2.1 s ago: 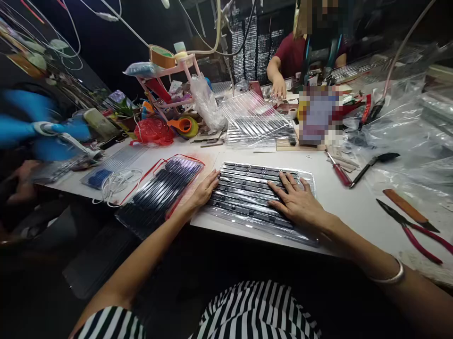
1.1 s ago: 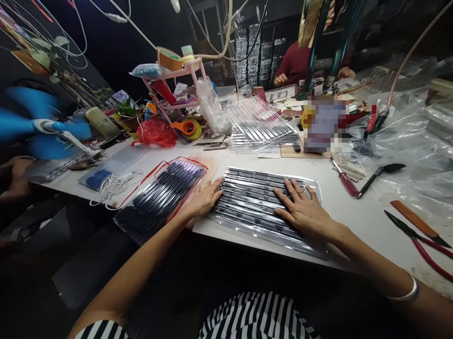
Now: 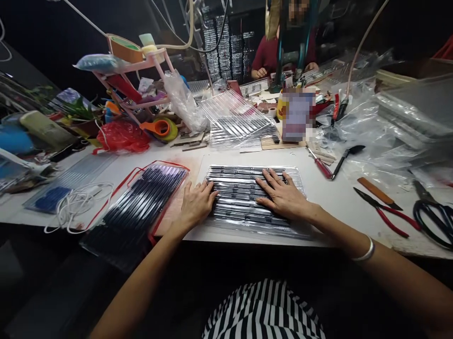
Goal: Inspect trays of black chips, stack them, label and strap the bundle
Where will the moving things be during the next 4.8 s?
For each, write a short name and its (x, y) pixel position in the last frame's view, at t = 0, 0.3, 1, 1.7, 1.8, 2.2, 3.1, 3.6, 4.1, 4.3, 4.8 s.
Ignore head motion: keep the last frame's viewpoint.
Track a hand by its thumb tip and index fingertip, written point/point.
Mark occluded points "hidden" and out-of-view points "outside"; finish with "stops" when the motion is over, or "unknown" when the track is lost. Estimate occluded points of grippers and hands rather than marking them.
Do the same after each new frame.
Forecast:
clear tray of black chips: (252, 200) (254, 197) (253, 196) (249, 198) (257, 212) (265, 234) (248, 205) (251, 205) (248, 205) (244, 208) (245, 207)
left hand: (215, 193)/(214, 184) (219, 191)/(217, 182) (228, 200)/(227, 183) (206, 203)/(205, 189) (205, 222)/(211, 205) (201, 242)/(205, 224) (204, 181)/(202, 179) (230, 185)/(222, 172) (228, 185)/(224, 175) (224, 187)/(222, 175) (220, 207)/(220, 191)

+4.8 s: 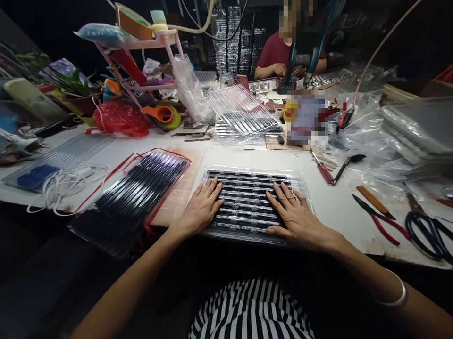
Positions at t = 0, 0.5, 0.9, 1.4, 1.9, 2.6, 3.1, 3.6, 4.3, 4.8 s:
clear tray of black chips: (248, 203) (249, 206) (250, 205) (249, 206) (253, 209) (257, 206) stops
clear ribbed plastic tray: hidden hidden hidden (252, 205) (265, 210) (300, 157) (325, 150) (297, 173) (310, 154) (274, 165)
left hand: (222, 201)/(222, 185) (218, 186)/(222, 190) (216, 181)/(218, 182) (205, 198)/(206, 184) (207, 200)/(209, 187) (182, 188)/(189, 182) (209, 183)/(214, 178) (195, 154)/(216, 165) (212, 175)/(218, 164) (214, 194)/(210, 165)
right hand: (267, 228)/(267, 194) (268, 236)/(263, 200) (266, 236)/(263, 200) (291, 209)/(288, 192) (308, 198)/(307, 186) (358, 196)/(342, 186) (376, 192)/(370, 185) (361, 178)/(356, 166) (391, 168)/(382, 163) (378, 172)/(366, 165)

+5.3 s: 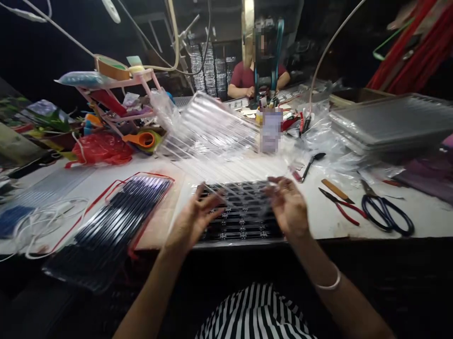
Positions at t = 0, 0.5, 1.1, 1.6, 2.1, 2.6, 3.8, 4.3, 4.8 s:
clear tray of black chips: (237, 212) (237, 212) (237, 212) (237, 212) (235, 209) (235, 211) (240, 227) (236, 171) (239, 206)
clear ribbed plastic tray: (223, 155) (274, 135) (236, 162) (231, 209) (235, 208) (235, 209) hidden hidden hidden
left hand: (197, 197)/(203, 183) (199, 197)/(202, 184) (187, 204)/(185, 197) (181, 218)/(181, 221) (213, 207)/(206, 189) (215, 211)/(210, 193) (176, 240)/(184, 229) (186, 164)/(189, 172) (195, 191)/(187, 195)
right hand: (283, 181)/(282, 183) (274, 196)/(272, 191) (309, 187)/(304, 183) (287, 224)/(283, 208) (255, 208)/(255, 183) (244, 213)/(239, 193) (308, 220)/(292, 210) (273, 147)/(275, 151) (269, 183)/(280, 189)

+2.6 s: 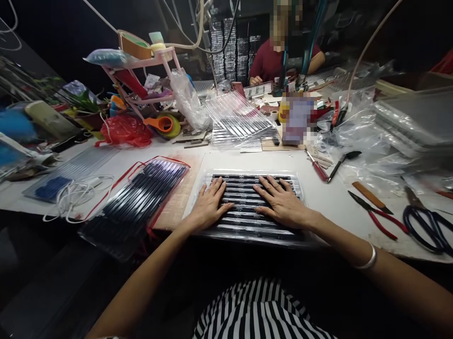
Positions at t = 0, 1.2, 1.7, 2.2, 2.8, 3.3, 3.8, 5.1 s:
clear tray of black chips: (249, 205) (255, 224) (253, 164) (253, 201) (255, 201) (251, 198) (252, 198) (255, 199)
clear ribbed plastic tray: hidden hidden hidden (253, 199) (255, 200) (251, 196) (252, 196) (141, 191)
left hand: (228, 203)/(224, 184) (189, 228)/(197, 217) (202, 153)/(204, 160) (209, 181)/(201, 184) (231, 184)/(222, 170) (205, 195)/(205, 183) (206, 197)/(206, 185) (124, 214)/(106, 207)
right hand: (259, 209)/(255, 187) (335, 227)/(316, 213) (300, 140)/(300, 146) (288, 180)/(299, 187) (259, 189)/(258, 169) (292, 202)/(293, 185) (291, 201)/(291, 186) (218, 244)/(221, 207)

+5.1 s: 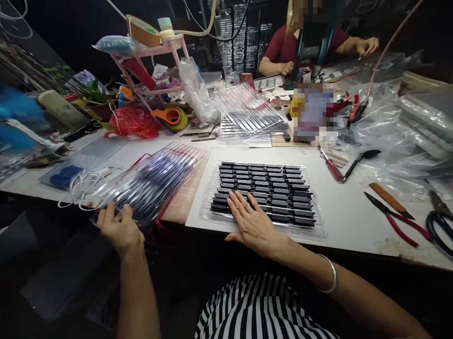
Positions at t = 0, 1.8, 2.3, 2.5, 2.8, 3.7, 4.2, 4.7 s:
clear ribbed plastic tray: (150, 181) (166, 177) (154, 182) (153, 185) (161, 182) (165, 167) (259, 188) (264, 194)
left hand: (134, 203)/(117, 195) (182, 176)/(174, 168) (126, 208)/(103, 220) (133, 209)/(120, 213) (148, 218)/(157, 221) (149, 195)/(146, 188) (199, 195)/(202, 188) (214, 175)/(218, 168)
right hand: (226, 238)/(230, 201) (319, 198)/(316, 182) (318, 204)/(315, 188) (318, 205)/(314, 190) (319, 205)/(314, 190) (334, 189)/(330, 173) (316, 186)/(318, 170) (324, 193)/(321, 183)

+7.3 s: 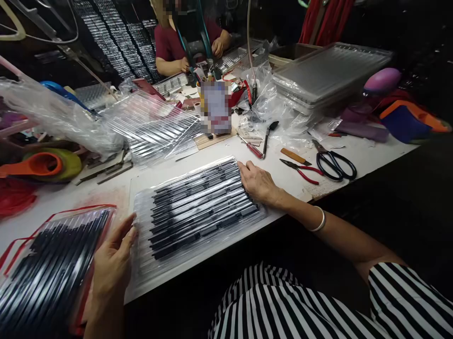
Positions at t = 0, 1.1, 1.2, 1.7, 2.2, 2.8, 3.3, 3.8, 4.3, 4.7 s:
left hand: (138, 227)/(134, 215) (141, 237)/(143, 218) (144, 234)/(142, 217) (149, 232)/(149, 216) (156, 210)/(156, 198) (142, 222)/(138, 208) (139, 226)/(138, 213) (146, 227)/(142, 213) (155, 223)/(151, 207) (169, 215)/(167, 199)
right hand: (242, 173)/(237, 163) (231, 188)/(234, 173) (227, 190)/(228, 173) (224, 198)/(217, 181) (221, 200)/(212, 184) (221, 193)/(215, 178) (232, 179)/(229, 167) (233, 187)/(228, 175) (221, 192)/(214, 177) (243, 184)/(235, 171)

